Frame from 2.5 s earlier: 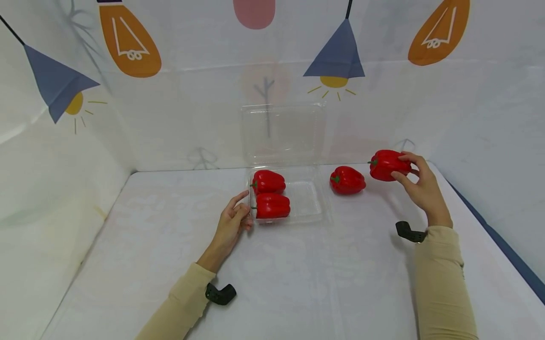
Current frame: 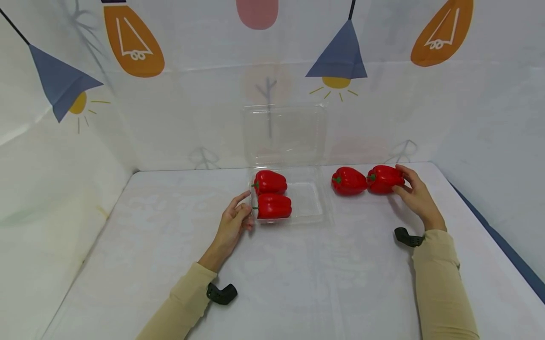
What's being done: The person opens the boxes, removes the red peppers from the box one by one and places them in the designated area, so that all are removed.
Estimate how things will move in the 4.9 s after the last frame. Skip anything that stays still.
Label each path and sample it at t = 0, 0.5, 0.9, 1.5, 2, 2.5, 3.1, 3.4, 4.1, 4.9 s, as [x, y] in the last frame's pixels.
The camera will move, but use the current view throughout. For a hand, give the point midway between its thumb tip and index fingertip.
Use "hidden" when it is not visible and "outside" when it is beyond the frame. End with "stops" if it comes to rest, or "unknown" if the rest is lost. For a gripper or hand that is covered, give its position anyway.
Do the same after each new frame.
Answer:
right hand: [401, 174] [403, 173] [402, 169] [383, 167] [360, 175] [341, 182] [336, 185] [327, 189] [298, 200] [276, 207]

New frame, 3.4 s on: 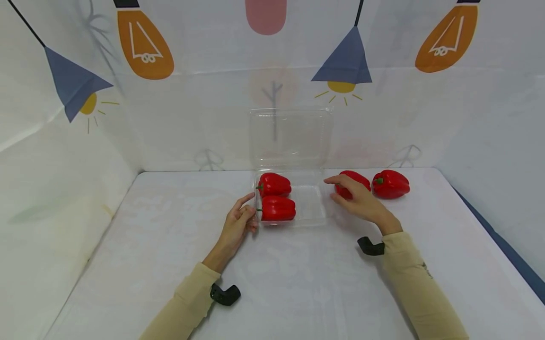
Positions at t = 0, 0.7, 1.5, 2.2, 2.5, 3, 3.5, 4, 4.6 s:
red bell pepper: [278, 209] [278, 209] [278, 209] [279, 207] [279, 206] [281, 202] [282, 202] [291, 201] [307, 199]
right hand: [331, 192] [302, 203] [281, 209] [282, 206] [282, 204] [286, 197] [289, 195] [300, 194] [317, 194]

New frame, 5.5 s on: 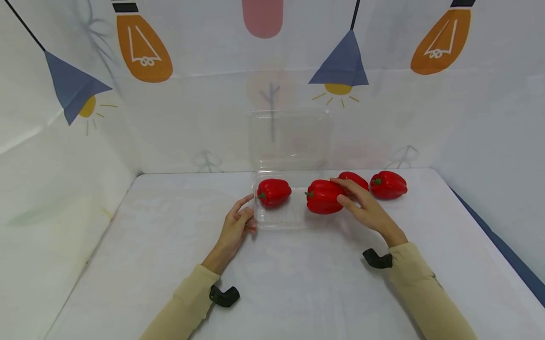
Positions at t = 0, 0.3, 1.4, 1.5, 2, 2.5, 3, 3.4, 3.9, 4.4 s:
red bell pepper: [325, 196] [332, 197] [355, 201] [356, 202] [358, 205] [359, 208] stops
right hand: [337, 191] [345, 191] [371, 196] [372, 198] [373, 202] [373, 204] [372, 206] [373, 206] [375, 207] [378, 204]

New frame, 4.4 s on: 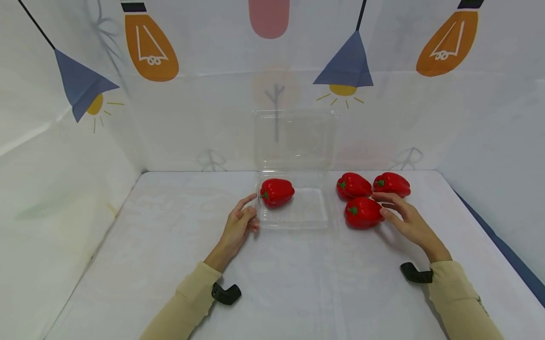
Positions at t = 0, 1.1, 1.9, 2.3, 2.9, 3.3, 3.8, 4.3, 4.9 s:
right hand: [381, 206] [364, 206] [331, 208] [322, 205] [309, 203] [297, 200] [286, 197] [272, 192] [273, 191]

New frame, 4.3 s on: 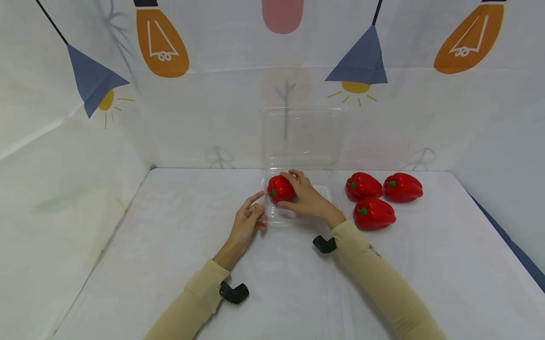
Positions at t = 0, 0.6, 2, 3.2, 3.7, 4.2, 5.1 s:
red bell pepper: [284, 189] [283, 190] [297, 194] [319, 194] [334, 195] [352, 192] [377, 191]
right hand: [280, 191] [282, 190] [296, 194] [318, 197] [334, 198] [354, 192] [382, 191]

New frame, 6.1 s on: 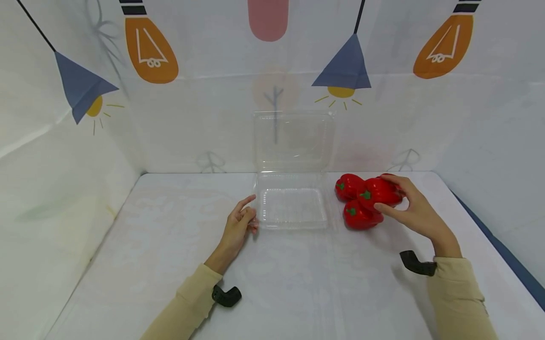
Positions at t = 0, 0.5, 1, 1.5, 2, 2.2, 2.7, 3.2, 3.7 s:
red bell pepper: [381, 194] [386, 195] [394, 195] [402, 200] [403, 204] [403, 207] [403, 210] stops
right hand: [383, 193] [388, 195] [399, 194] [405, 198] [407, 202] [406, 206] [405, 208] [407, 211] [408, 206]

